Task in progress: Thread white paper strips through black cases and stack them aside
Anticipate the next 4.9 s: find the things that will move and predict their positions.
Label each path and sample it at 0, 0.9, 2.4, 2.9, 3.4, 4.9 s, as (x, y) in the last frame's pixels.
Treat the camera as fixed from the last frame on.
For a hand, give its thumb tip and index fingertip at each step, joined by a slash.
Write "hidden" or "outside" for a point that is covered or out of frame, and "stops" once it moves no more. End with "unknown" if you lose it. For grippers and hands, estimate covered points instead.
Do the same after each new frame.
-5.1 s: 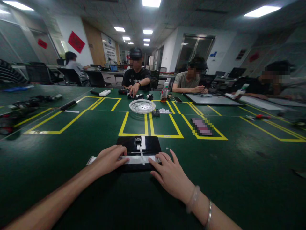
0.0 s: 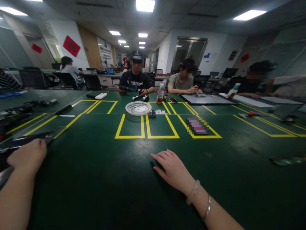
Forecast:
flat glossy black case: (22, 152) (22, 152) hidden (120, 138) (134, 154) (134, 154)
white strip with tape tab: hidden (125, 161) (127, 167) (118, 186) (122, 185) (129, 161)
right hand: (156, 167)/(151, 156) (151, 173)/(148, 159) (151, 178)/(146, 165) (150, 189)/(142, 174) (150, 187)/(143, 174) (163, 162)/(151, 160)

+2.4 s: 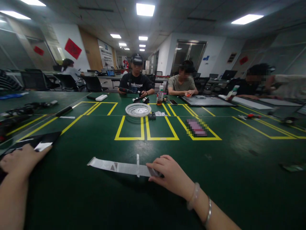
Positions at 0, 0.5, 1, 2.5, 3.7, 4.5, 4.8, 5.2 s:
flat glossy black case: hidden (120, 140) (134, 156) (134, 156) (134, 156) (130, 151) (110, 138) (46, 138)
white strip with tape tab: (126, 169) (117, 188) (121, 187) (129, 162) (128, 163) (124, 158) (105, 147) (50, 145)
right hand: (150, 180)/(146, 166) (149, 191)/(142, 176) (150, 189)/(142, 175) (162, 164)/(151, 161) (153, 169)/(148, 163) (157, 162)/(151, 152) (157, 163)/(151, 152) (157, 167)/(152, 162)

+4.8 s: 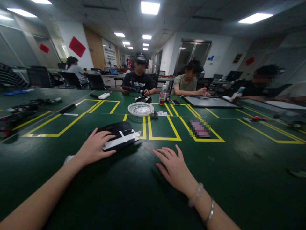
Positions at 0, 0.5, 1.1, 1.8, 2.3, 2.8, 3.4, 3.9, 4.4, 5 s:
flat glossy black case: (113, 137) (49, 135) (43, 140) (33, 148) (33, 148) (33, 148) (33, 148) (77, 145) (122, 142) (138, 157)
white strip with tape tab: (107, 145) (53, 141) (52, 142) (50, 143) (122, 151) (123, 169) (126, 170) (126, 169) (120, 182) (125, 184)
left hand: (115, 151)/(115, 137) (72, 137)/(62, 134) unknown
right hand: (159, 163)/(153, 151) (159, 167)/(154, 162) (158, 168)/(155, 165) (159, 169)/(154, 165) (156, 170)/(152, 162) (155, 172)/(151, 168) (156, 176)/(150, 171) (157, 176)/(148, 170) (153, 184)/(146, 178) (152, 186)/(146, 181)

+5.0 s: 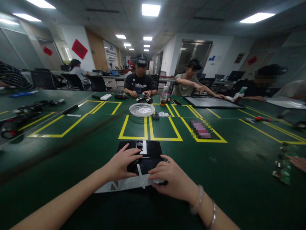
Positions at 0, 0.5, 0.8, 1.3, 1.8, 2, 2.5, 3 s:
flat glossy black case: (140, 157) (140, 157) (140, 157) (140, 157) (140, 157) (140, 157) (135, 155) (98, 132)
white strip with tape tab: (127, 184) (133, 166) (132, 165) (131, 164) (130, 165) (130, 164) (127, 162) (94, 142)
left hand: (134, 175)/(143, 157) (128, 163)/(127, 164) (129, 162)/(125, 162) (129, 161)/(124, 160) (135, 172)/(139, 153) (137, 180)/(142, 152) (134, 174)/(139, 157) (106, 144)/(103, 136)
right hand: (154, 186)/(147, 181) (159, 169)/(152, 167) (160, 169)/(154, 167) (161, 169)/(152, 166) (158, 170)/(151, 167) (158, 168)/(151, 164) (161, 164)/(154, 158) (161, 163)/(155, 159)

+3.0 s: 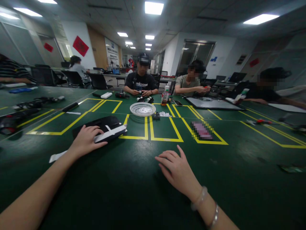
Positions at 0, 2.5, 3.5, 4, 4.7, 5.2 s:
flat glossy black case: (98, 131) (38, 145) stops
white strip with tape tab: (94, 141) (45, 146) (80, 134) (138, 162) (128, 169) (128, 171)
left hand: (106, 143)/(103, 135) (67, 141)/(52, 149) (91, 136)/(98, 127) (130, 171)/(143, 174) (116, 147)/(118, 138) (67, 139)/(55, 141)
right hand: (162, 164)/(155, 160) (160, 169)/(152, 163) (161, 169)/(153, 163) (159, 169)/(154, 155) (158, 176)/(151, 165) (158, 179)/(153, 173)

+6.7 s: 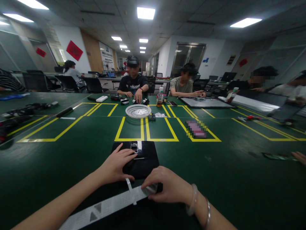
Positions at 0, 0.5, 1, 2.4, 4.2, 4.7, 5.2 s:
flat glossy black case: (135, 160) (134, 159) (134, 159) (134, 159) hidden (30, 152) (30, 152)
white strip with tape tab: (114, 204) (122, 173) (125, 167) (123, 167) hidden (38, 153) hidden
left hand: (133, 181)/(139, 156) (120, 171)/(124, 163) (119, 169)/(125, 164) (130, 180)/(137, 153) unknown
right hand: (150, 197)/(142, 189) (154, 174)/(145, 169) (156, 168)/(148, 166) (152, 169)/(146, 158) (156, 168)/(152, 162) (157, 169)/(153, 166) (156, 170)/(152, 166)

